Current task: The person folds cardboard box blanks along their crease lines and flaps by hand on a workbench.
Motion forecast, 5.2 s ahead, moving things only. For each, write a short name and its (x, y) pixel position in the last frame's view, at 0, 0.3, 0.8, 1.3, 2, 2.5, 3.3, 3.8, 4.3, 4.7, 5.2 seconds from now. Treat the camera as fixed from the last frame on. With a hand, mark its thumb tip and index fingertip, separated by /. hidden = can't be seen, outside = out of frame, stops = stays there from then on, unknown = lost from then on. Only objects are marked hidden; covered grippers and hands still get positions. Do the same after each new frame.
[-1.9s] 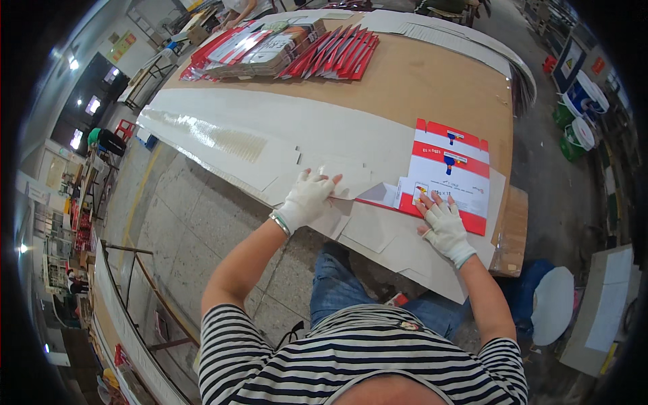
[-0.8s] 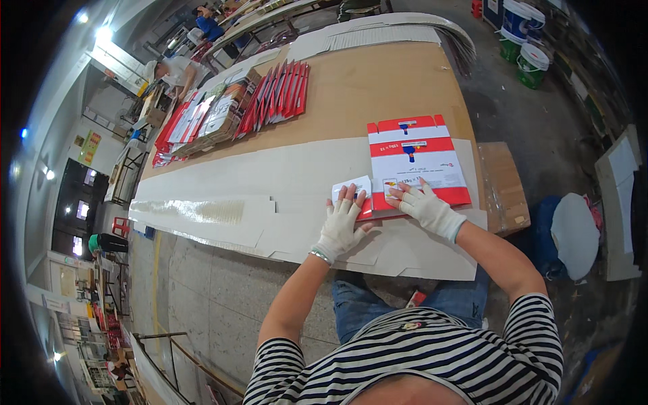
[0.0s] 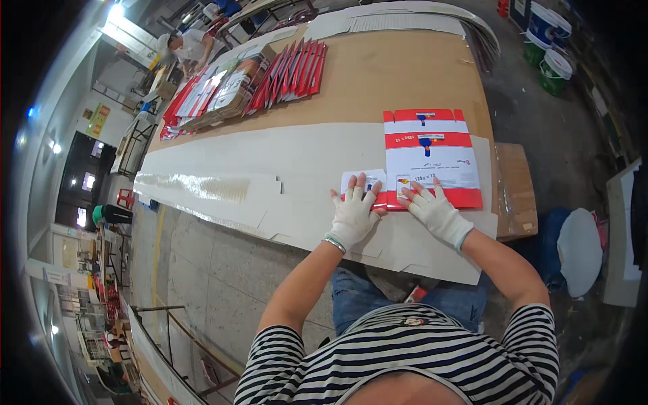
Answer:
red and white cardboard box blank: (425, 165) (423, 165) (424, 161) (417, 163) (373, 92) (310, 79) hidden hidden hidden hidden hidden
red and white cardboard box blank: hidden hidden hidden hidden (396, 205) (396, 205) (410, 209) (424, 196) (427, 186) (436, 189) (458, 184)
left hand: (383, 213)/(377, 184) (385, 213)/(375, 184) (393, 181)/(381, 160) (389, 176)/(392, 173) (348, 229)/(335, 202) (353, 237)/(338, 206) (347, 232)/(341, 203) (371, 222)/(370, 219) (416, 234)/(416, 225) (435, 232)/(434, 206) (437, 218)/(439, 190)
right hand: (417, 213)/(401, 198) (419, 214)/(402, 200) (426, 208)/(406, 193) (440, 236)/(435, 229) (427, 98)/(427, 88) (335, 97)/(335, 90) (493, 261)/(474, 252) (499, 254)/(492, 240) (496, 221)/(510, 197) (502, 208)/(514, 185) (462, 230)/(469, 216)

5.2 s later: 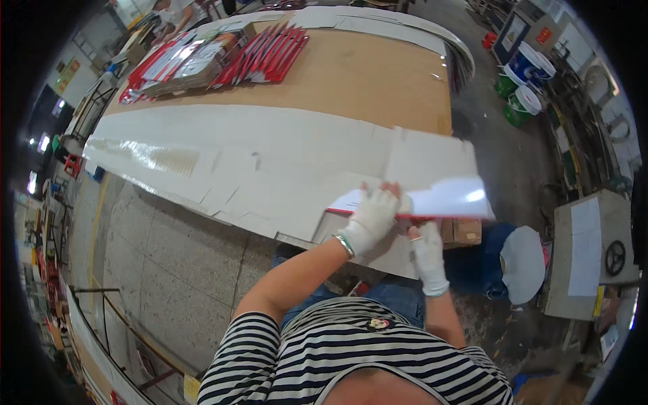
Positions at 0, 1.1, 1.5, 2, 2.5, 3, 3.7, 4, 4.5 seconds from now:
red and white cardboard box blank: (410, 187) (378, 159) (390, 175) (378, 163) (371, 165) (374, 162) (388, 160) stops
left hand: (389, 215)/(394, 189) (296, 206)/(301, 193) (307, 185)/(311, 178) (321, 198)/(307, 164) (272, 209)/(277, 178) (290, 164)/(276, 158) (329, 194)/(333, 166) (333, 195)/(334, 168) (336, 197)/(335, 172)
right hand: (413, 229)/(421, 217) (433, 194)/(426, 168) (434, 204)/(436, 178) (363, 214)/(358, 187) (364, 213)/(357, 186) (362, 212)/(358, 187) (370, 199)/(354, 181) (368, 203)/(353, 187) (373, 207)/(357, 191)

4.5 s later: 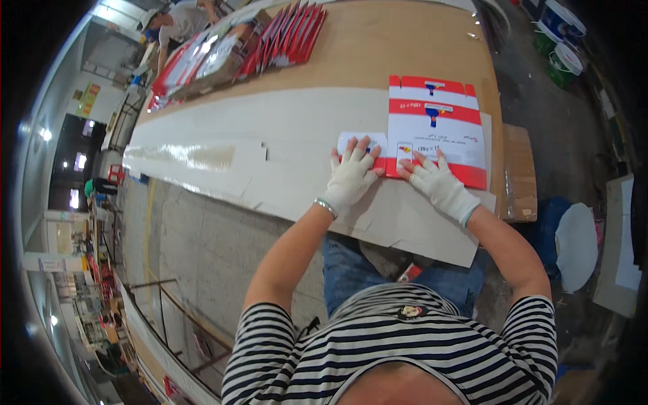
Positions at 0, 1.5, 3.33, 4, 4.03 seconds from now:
red and white cardboard box blank: (428, 137) (316, 69) (290, 45) hidden hidden
red and white cardboard box blank: hidden (359, 166) (421, 166) (427, 161) (429, 162)
left hand: (380, 177)/(376, 150) (346, 195)/(332, 164) (370, 179)/(365, 170) (422, 196)/(421, 169) (423, 197)/(422, 168)
right hand: (420, 186)/(401, 170) (414, 74)/(414, 65) (494, 232)/(492, 212) (494, 185)/(515, 166) (495, 184)/(516, 164)

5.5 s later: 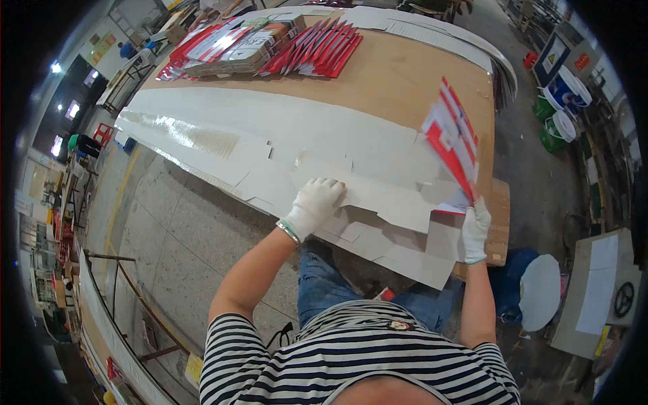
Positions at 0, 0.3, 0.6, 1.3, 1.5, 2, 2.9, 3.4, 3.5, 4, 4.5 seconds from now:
red and white cardboard box blank: (425, 177) (421, 173) (424, 186) (415, 177) (412, 177) (412, 174) (438, 170) (437, 172) (436, 173) (433, 171) (429, 170)
left hand: (342, 200)/(340, 185) (334, 201)/(342, 197) (342, 186)/(348, 182) (348, 207)/(340, 170) (320, 210)/(321, 174) (321, 171)/(286, 153) (368, 202)/(374, 170) (371, 202)/(375, 175) (371, 203)/(375, 175) (374, 202)/(370, 173) (393, 156)/(381, 144)
right hand: (471, 209)/(472, 183) (458, 219)/(453, 196) (464, 223)/(467, 195) (395, 225)/(391, 198) (396, 224)/(392, 198) (396, 224)/(392, 199) (404, 209)/(391, 190) (400, 215)/(390, 197) (401, 216)/(389, 198) (403, 218)/(389, 200) (418, 240)/(417, 221)

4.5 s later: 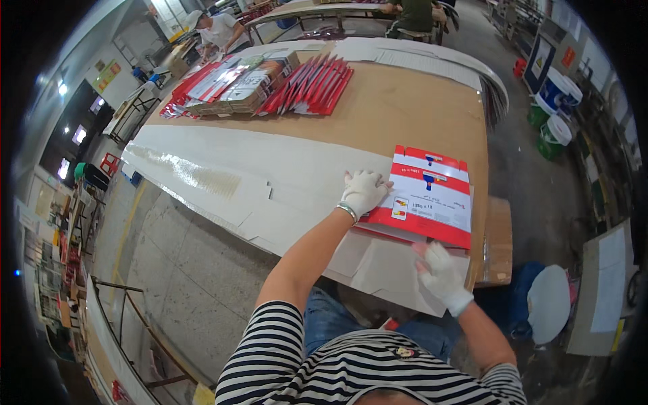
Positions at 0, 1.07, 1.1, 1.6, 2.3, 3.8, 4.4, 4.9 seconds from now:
red and white cardboard box blank: (423, 197) (354, 86) (350, 86) (321, 89) hidden hidden hidden hidden
red and white cardboard box blank: hidden (399, 246) (399, 246) (399, 246) (400, 225) (429, 211) (409, 182) (422, 201)
left hand: (390, 186)/(378, 174) (334, 243)/(328, 213) (336, 244)/(329, 213) (332, 239)/(324, 209) (344, 261)/(352, 231) (423, 246)/(424, 217) (408, 248)/(412, 228) (333, 242)/(336, 220)
right hand: (419, 267)/(416, 248) (391, 103)/(391, 99) (380, 95)/(379, 93) (422, 247)/(401, 213) (480, 283)/(473, 266) (489, 247)/(506, 238) (431, 242)/(424, 217) (475, 232)/(472, 203)

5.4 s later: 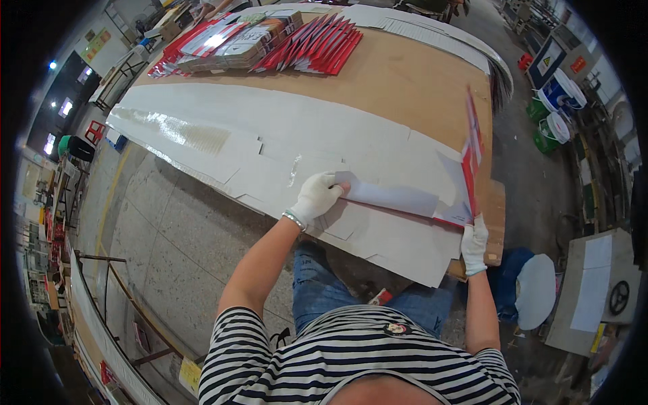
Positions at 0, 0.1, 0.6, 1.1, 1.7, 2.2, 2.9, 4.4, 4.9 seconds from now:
red and white cardboard box blank: (430, 192) (429, 190) (415, 182) (411, 183) (409, 182) (411, 181) (424, 175) stops
left hand: (343, 190)/(344, 188) (347, 190)/(346, 185) (351, 204)/(342, 171) (316, 220)/(316, 179) (304, 200)/(314, 168) (325, 165)/(318, 165) (368, 206)/(371, 171) (387, 173)/(377, 148) (402, 183)/(410, 171)
right hand: (469, 228)/(472, 203) (464, 229)/(466, 204) (397, 229)/(394, 201) (398, 231)/(395, 202) (396, 232)/(394, 202) (397, 230)/(394, 203) (404, 214)/(392, 194) (410, 222)/(395, 204) (422, 247)/(414, 233)

